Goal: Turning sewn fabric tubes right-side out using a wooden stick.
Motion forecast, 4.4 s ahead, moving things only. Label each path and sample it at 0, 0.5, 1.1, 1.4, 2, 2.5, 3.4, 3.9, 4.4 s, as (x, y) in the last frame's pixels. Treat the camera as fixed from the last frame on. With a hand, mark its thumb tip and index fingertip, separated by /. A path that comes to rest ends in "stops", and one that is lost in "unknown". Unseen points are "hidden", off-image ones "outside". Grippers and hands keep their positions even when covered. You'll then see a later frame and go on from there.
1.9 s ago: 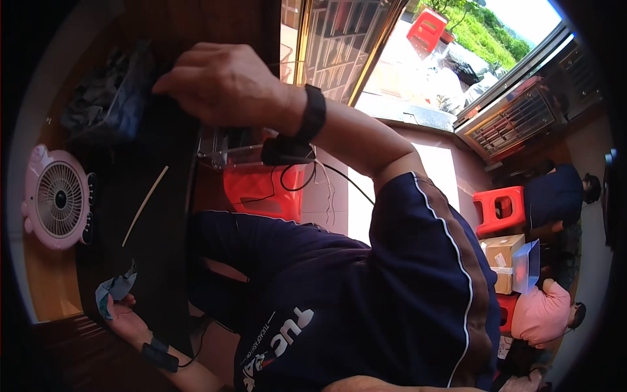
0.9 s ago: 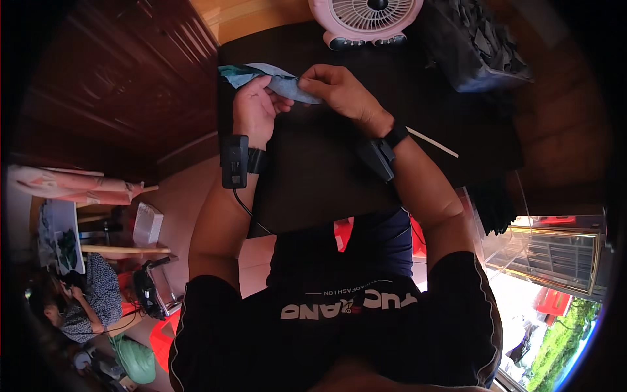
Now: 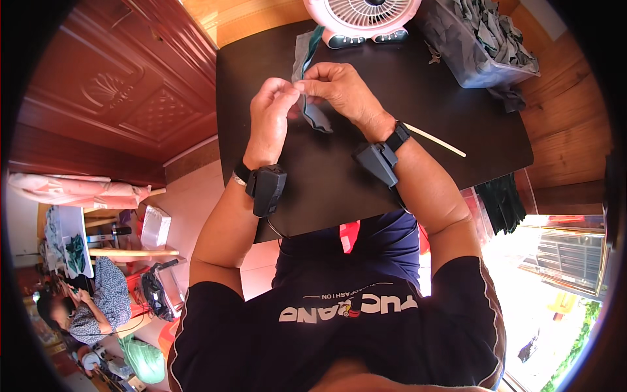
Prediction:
blue-grey and dark green fabric tube: (305, 81) (310, 94) (303, 99) (295, 86) (298, 86) (277, 85) (255, 78) (285, 58) (292, 63)
left hand: (293, 90)/(295, 92) (306, 95)/(296, 98) (293, 90)/(295, 96) (287, 89)/(289, 95) (274, 80)/(286, 82) (271, 82)/(281, 72) (251, 77)/(265, 67) (296, 88)/(297, 82) (290, 102)/(284, 107)
right hand: (297, 87)/(304, 89) (305, 87)/(307, 92) (300, 88)/(302, 87) (297, 93)/(293, 89) (297, 74)/(290, 72) (289, 90)/(282, 87) (294, 102)/(270, 82) (305, 95)/(285, 58) (312, 95)/(295, 59)

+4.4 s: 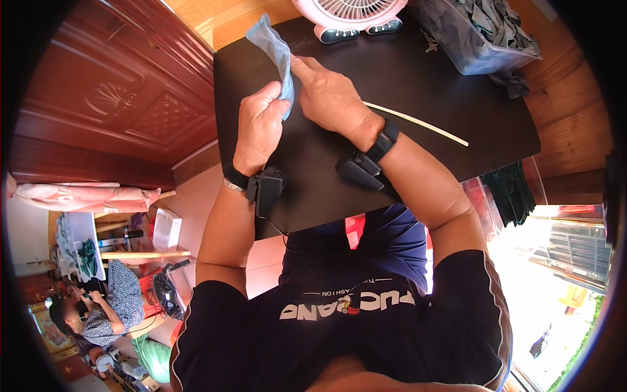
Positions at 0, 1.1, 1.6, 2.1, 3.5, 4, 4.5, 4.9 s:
blue-grey and dark green fabric tube: (281, 63) (282, 51) (265, 65) (265, 62) (288, 102) (278, 119) (278, 113) (283, 108)
left hand: (282, 101)/(277, 106) (274, 91)/(269, 82) (278, 86)/(279, 73) (272, 89)/(274, 82) (282, 92)/(296, 86) (273, 103)/(283, 101) (278, 99)/(284, 104) (271, 94)/(280, 95)
right hand: (304, 92)/(285, 58) (304, 88)/(285, 62) (292, 112)/(268, 79) (289, 121)/(263, 78) (289, 104)/(286, 102) (279, 121)/(278, 120) (282, 106)/(280, 111) (282, 98)/(281, 95)

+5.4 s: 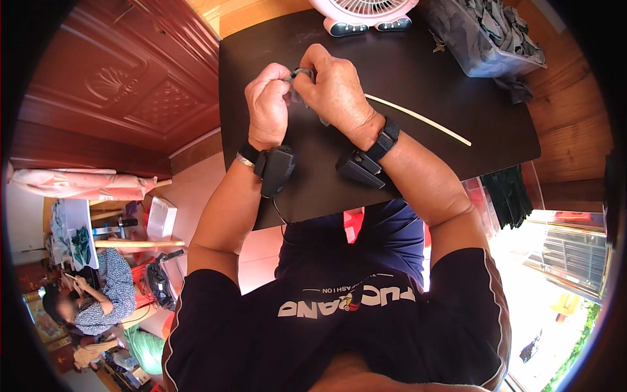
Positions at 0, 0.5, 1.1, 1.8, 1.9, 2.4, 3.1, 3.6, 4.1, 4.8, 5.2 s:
blue-grey and dark green fabric tube: (300, 78) (309, 93) (311, 64) (301, 99) (304, 95) (299, 93) (296, 74) (290, 76) (295, 70) (291, 79) (297, 72)
left hand: (282, 85)/(294, 85) (297, 77)/(292, 82) (311, 86)/(310, 90) (284, 75)/(290, 74) (285, 76)/(291, 73) (284, 74)/(289, 75) (294, 85)/(290, 84) (279, 77)/(281, 74) (297, 85)/(294, 79) (282, 83)/(285, 75) (295, 85)/(294, 73)
right hand: (303, 73)/(308, 68) (302, 74)/(300, 70) (309, 65)/(315, 62) (295, 87)/(298, 81) (299, 82)/(304, 77) (295, 90)/(298, 82) (301, 75)/(308, 71) (294, 82)/(296, 73) (303, 72)/(310, 63) (296, 81)/(299, 72) (302, 75)/(306, 64)

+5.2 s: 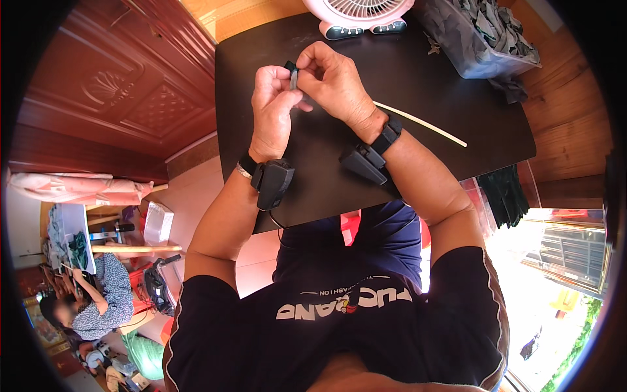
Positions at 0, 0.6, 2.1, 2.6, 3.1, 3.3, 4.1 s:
blue-grey and dark green fabric tube: (293, 75) (289, 80) (297, 83) (292, 84) (279, 78) (276, 80) (288, 83)
left hand: (292, 88)/(291, 76) (279, 84)/(283, 72) (280, 85)/(286, 87) (277, 82)/(285, 87) (280, 79)/(283, 73) (282, 87)/(281, 74) (273, 82)/(278, 86)
right hand: (298, 78)/(302, 68) (291, 84)/(298, 76) (311, 64)/(315, 55) (301, 76)/(305, 69) (299, 68)/(301, 62) (289, 85)/(291, 75) (303, 76)/(305, 68)

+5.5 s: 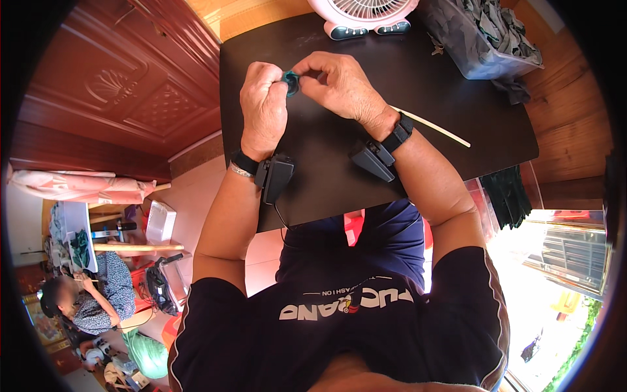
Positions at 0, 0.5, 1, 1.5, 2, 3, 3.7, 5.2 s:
blue-grey and dark green fabric tube: (291, 82) (291, 83) (295, 94) (294, 84) (291, 88) (287, 86) (287, 94) (289, 96)
right hand: (303, 82)/(301, 75) (303, 80)/(306, 74) (300, 82)/(306, 77) (305, 79)/(309, 72) (302, 83)/(304, 79) (309, 60)/(308, 60) (299, 86)/(297, 76) (298, 88)/(295, 77)

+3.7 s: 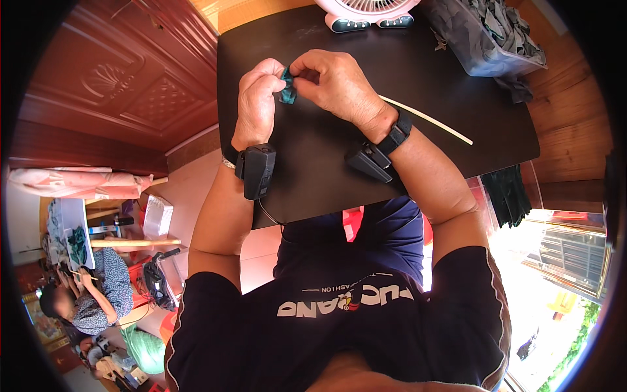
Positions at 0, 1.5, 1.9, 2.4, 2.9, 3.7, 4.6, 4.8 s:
blue-grey and dark green fabric tube: (287, 87) (289, 89) (292, 68) (287, 53) (277, 71) (293, 64) stops
left hand: (280, 82)/(278, 86) (276, 70)/(280, 70) (259, 68)/(259, 60) (268, 64)/(284, 63) (272, 69)/(285, 71) (292, 81)/(301, 72) (287, 76)/(289, 68) (286, 75)/(286, 71)
right hand: (299, 79)/(297, 69) (298, 81)/(295, 69) (302, 75)/(311, 63) (308, 65)/(317, 58) (288, 83)/(293, 76) (299, 69)/(307, 64) (299, 77)/(302, 68) (299, 74)/(299, 70)

